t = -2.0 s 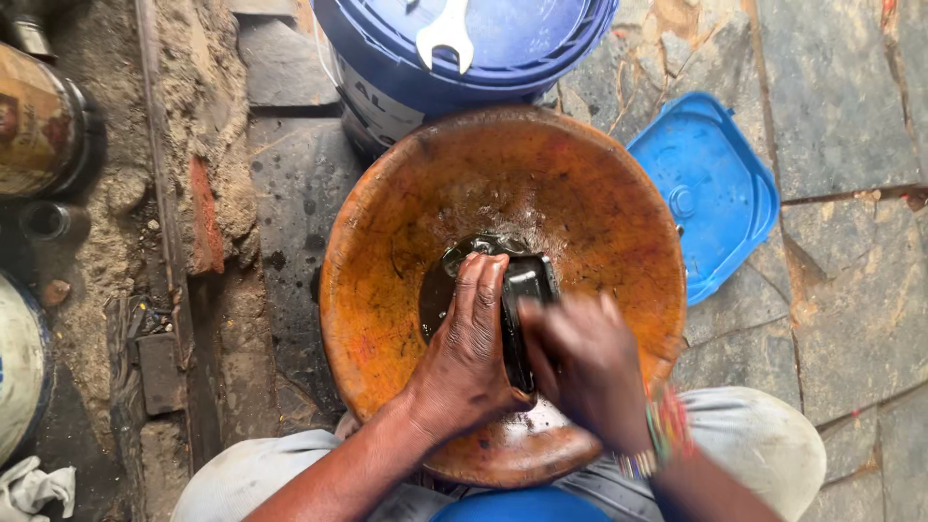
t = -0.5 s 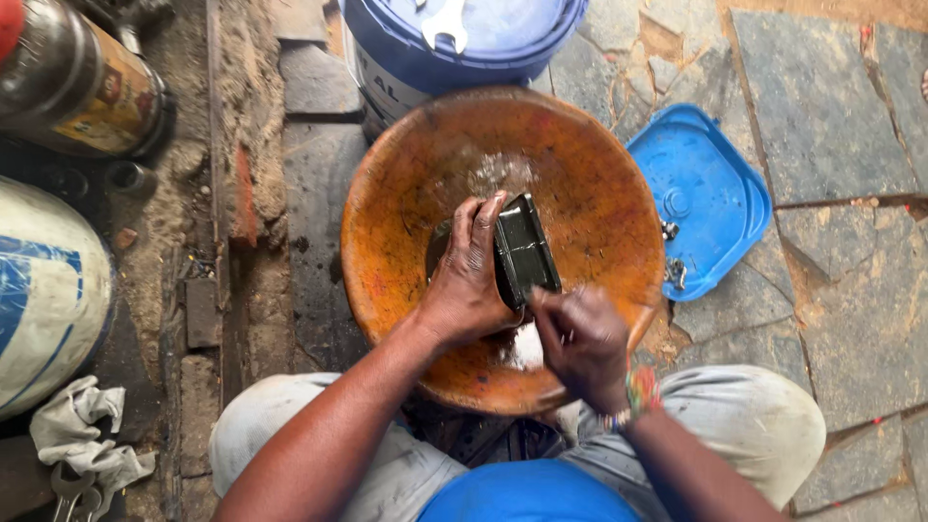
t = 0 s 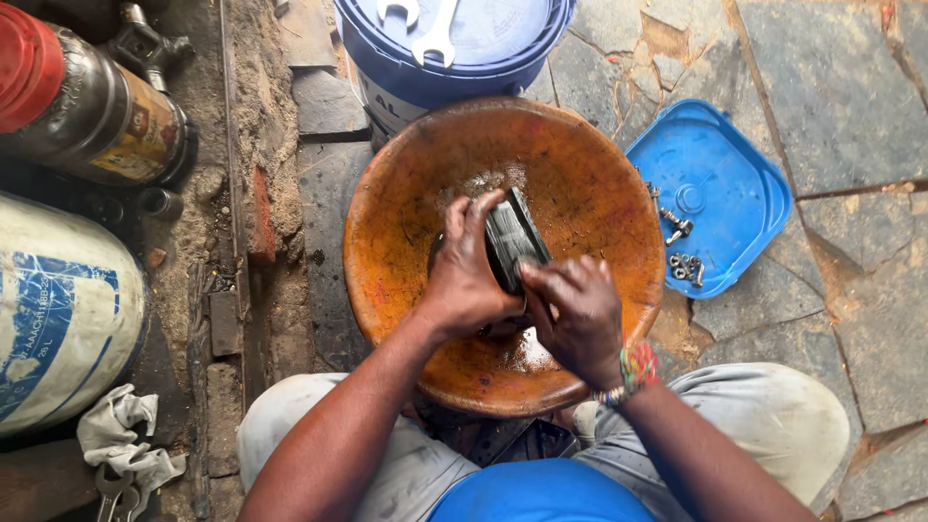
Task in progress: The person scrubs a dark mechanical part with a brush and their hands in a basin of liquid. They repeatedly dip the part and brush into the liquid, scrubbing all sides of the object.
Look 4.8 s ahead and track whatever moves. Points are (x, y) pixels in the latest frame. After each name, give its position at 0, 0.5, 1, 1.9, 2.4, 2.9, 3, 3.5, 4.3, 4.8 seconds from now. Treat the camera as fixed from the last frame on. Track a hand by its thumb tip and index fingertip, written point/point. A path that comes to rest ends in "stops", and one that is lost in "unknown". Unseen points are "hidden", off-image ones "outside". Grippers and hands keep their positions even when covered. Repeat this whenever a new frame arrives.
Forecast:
dark metal mechanical part: (508, 244) (504, 209) (508, 199) (508, 203) (499, 206) (503, 206) (504, 213) (500, 201) (496, 208) (504, 196)
small grey scrubbing pad: (522, 270) (518, 222) (521, 224) (522, 240) (520, 222) (523, 224) (524, 225) (526, 227) (514, 264) (513, 257)
left hand: (528, 296)/(495, 191) (514, 264)/(497, 172) (513, 253)/(505, 169) (501, 230)/(495, 167) (506, 230)/(492, 169) (499, 227)/(486, 167) (499, 226)/(483, 168) (499, 204)/(477, 163) (490, 194)/(464, 159) (519, 204)/(442, 160)
right hand: (522, 287)/(518, 270) (525, 259)/(515, 235) (519, 251)/(515, 234) (515, 252)/(517, 234) (520, 236)/(524, 218) (526, 291)/(530, 285) (527, 297)/(530, 288) (536, 243)/(532, 224) (514, 270)/(517, 255) (515, 267)/(515, 252)

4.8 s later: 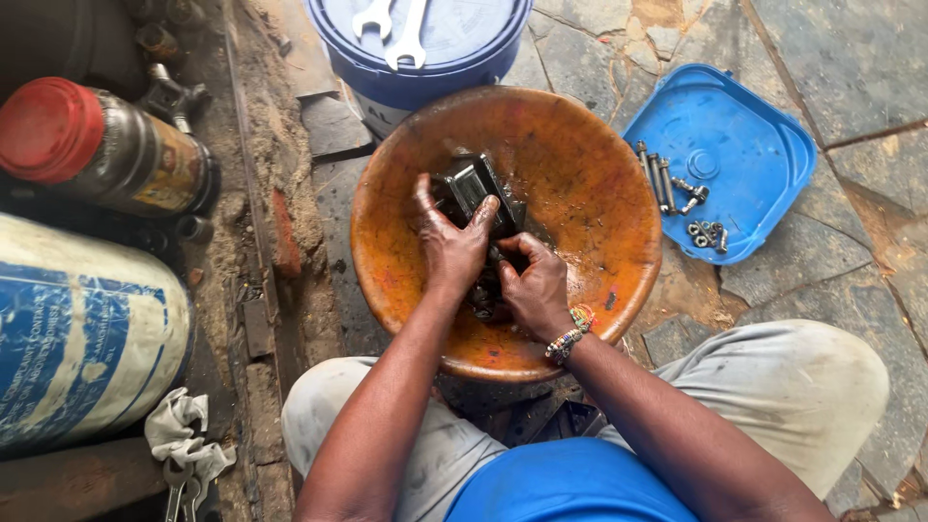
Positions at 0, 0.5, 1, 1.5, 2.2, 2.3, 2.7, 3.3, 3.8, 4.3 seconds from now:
dark metal mechanical part: (480, 199) (482, 216) (472, 207) (472, 213) (471, 211) (472, 219) (478, 222) (471, 219) (473, 216) (478, 210)
small grey scrubbing pad: (499, 254) (513, 258) (494, 228) (489, 223) (481, 215) (454, 218) (458, 223) (483, 214) (489, 209) (520, 205)
left hand: (493, 203)/(419, 176) (446, 190)/(456, 204) (422, 212)/(465, 196) (430, 225)/(473, 208) (429, 227)/(465, 215) (430, 228)/(467, 214) (434, 232)/(471, 215) (431, 229)/(465, 215) (430, 230)/(467, 217) (434, 216)/(440, 211)
right hand: (502, 263)/(500, 249) (533, 264)/(518, 251) (505, 239)/(493, 224) (481, 258)/(459, 243) (495, 221)/(484, 212) (470, 228)/(462, 221) (473, 237)/(462, 226) (484, 225)/(477, 212) (507, 215)/(496, 206) (524, 211)/(521, 202)

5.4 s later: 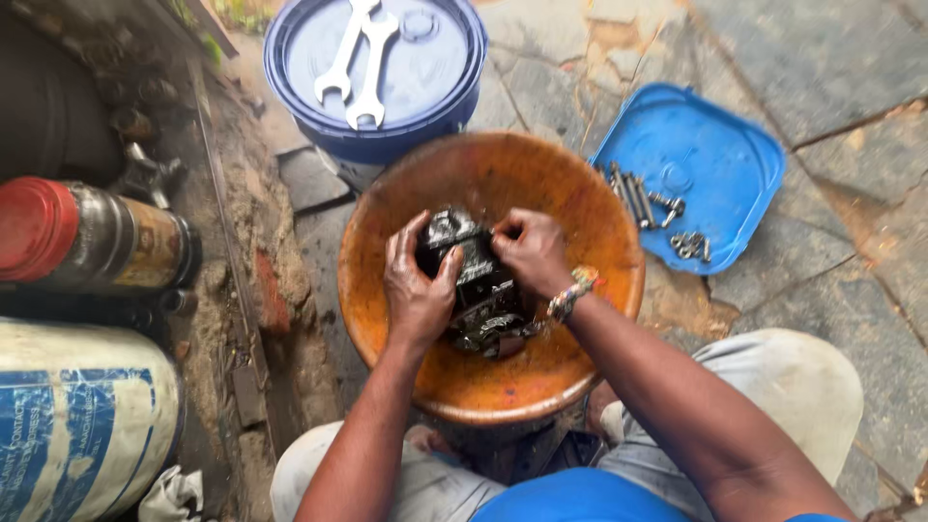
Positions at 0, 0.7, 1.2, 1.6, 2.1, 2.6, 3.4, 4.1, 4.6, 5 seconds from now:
dark metal mechanical part: (458, 252) (463, 240) (449, 255) (463, 256) (463, 261) (464, 260) (468, 260) (450, 264) (445, 257) (439, 256)
small grey scrubbing pad: (493, 236) (476, 253) (461, 268) (466, 272) (477, 266) (477, 256) (464, 238) (454, 274) (459, 272) (394, 273)
left hand: (459, 247)/(425, 210) (431, 235)/(431, 199) (455, 261)/(423, 215) (476, 286)/(438, 224) (456, 261)/(449, 233) (460, 246)/(444, 225) (482, 242)/(438, 237) (423, 277)/(419, 220) (427, 264)/(409, 220) (395, 267)/(385, 256)
right hand: (493, 235)/(499, 232) (455, 271)/(442, 258) (458, 283)/(458, 213) (468, 281)/(466, 200) (483, 302)/(459, 199) (482, 279)/(460, 201) (486, 279)/(457, 198) (474, 286)/(441, 215) (464, 278)/(436, 214) (467, 282)/(437, 215)

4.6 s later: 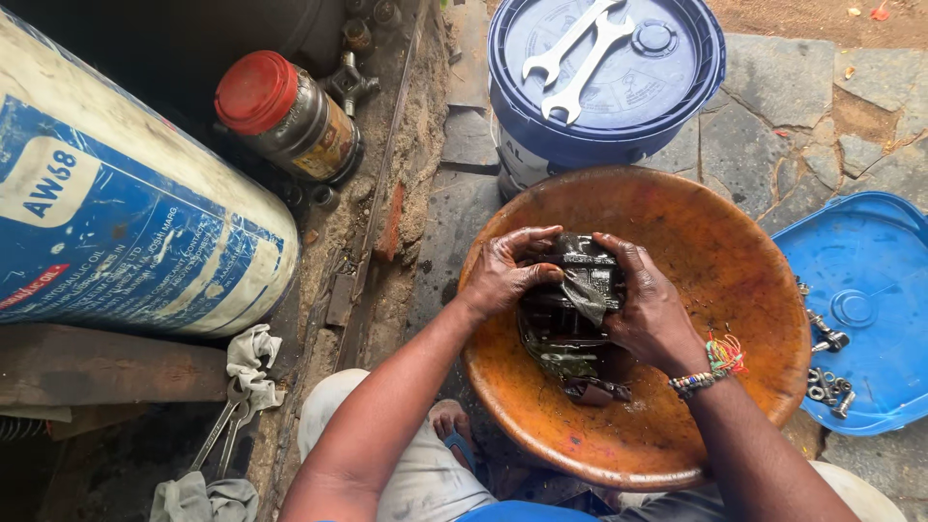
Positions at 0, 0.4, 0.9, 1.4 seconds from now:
small grey scrubbing pad: (581, 297) (522, 267) (530, 270) (535, 280)
left hand: (558, 275)/(562, 230) (526, 263)/(522, 250) (537, 272)/(536, 270) (533, 269)/(535, 268)
right hand: (587, 306)/(595, 238) (587, 311)/(594, 239) (584, 308)/(592, 238) (599, 309)/(613, 224)

